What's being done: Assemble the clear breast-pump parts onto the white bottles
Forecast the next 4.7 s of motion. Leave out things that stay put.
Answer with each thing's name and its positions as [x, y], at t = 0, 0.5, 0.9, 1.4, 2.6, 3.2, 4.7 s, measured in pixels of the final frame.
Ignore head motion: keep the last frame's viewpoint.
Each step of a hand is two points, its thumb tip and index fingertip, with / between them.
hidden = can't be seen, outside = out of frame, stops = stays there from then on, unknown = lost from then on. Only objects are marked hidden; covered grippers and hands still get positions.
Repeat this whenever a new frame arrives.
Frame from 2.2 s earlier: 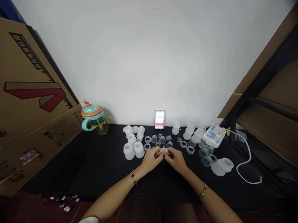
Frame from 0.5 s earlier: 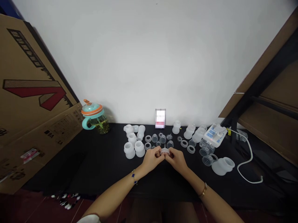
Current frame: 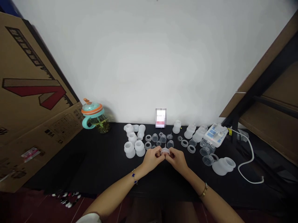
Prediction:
right hand: [166, 153]/[171, 158] [165, 153]/[164, 152] [165, 153]/[164, 150] [166, 153]/[165, 152] [166, 153]/[166, 154] [165, 154]/[164, 151] [167, 151]/[166, 149]

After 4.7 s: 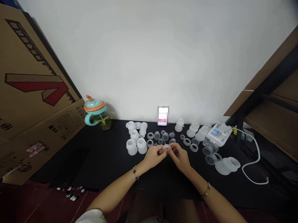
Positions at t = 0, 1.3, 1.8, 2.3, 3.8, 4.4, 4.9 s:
left hand: [167, 151]/[160, 156] [166, 147]/[164, 146] [166, 148]/[167, 146] [166, 148]/[166, 147] [165, 148]/[166, 145] [168, 149]/[168, 148] [168, 150]/[167, 149]

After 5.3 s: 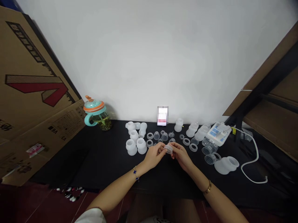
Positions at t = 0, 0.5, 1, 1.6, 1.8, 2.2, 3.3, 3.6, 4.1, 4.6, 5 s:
right hand: [169, 144]/[168, 147] [169, 145]/[167, 147] [170, 144]/[167, 146] [166, 149]/[166, 144] stops

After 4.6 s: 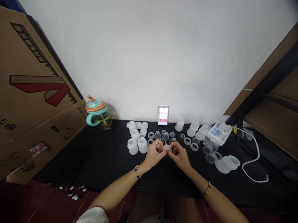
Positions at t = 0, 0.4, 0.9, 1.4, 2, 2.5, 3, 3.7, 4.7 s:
left hand: [167, 150]/[162, 148] [167, 150]/[162, 149] [167, 150]/[162, 149] [167, 150]/[162, 149] [166, 150]/[161, 151] [166, 148]/[165, 146] stops
right hand: [167, 150]/[170, 149] [167, 150]/[170, 149] [167, 150]/[170, 150] [168, 150]/[170, 150] [167, 151]/[169, 151] [167, 148]/[169, 151] [167, 146]/[166, 148] [168, 147]/[167, 144] [167, 148]/[166, 151]

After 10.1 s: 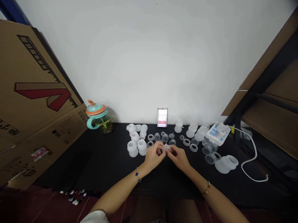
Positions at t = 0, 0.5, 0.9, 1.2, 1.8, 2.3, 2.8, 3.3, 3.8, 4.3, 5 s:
right hand: [167, 150]/[167, 153] [166, 150]/[167, 153] [166, 150]/[167, 153] [166, 150]/[167, 153] [166, 150]/[169, 155] [167, 149]/[165, 146] [167, 149]/[164, 149] [168, 151]/[164, 151] [168, 151]/[163, 150] [168, 151]/[163, 150] [168, 150]/[165, 147]

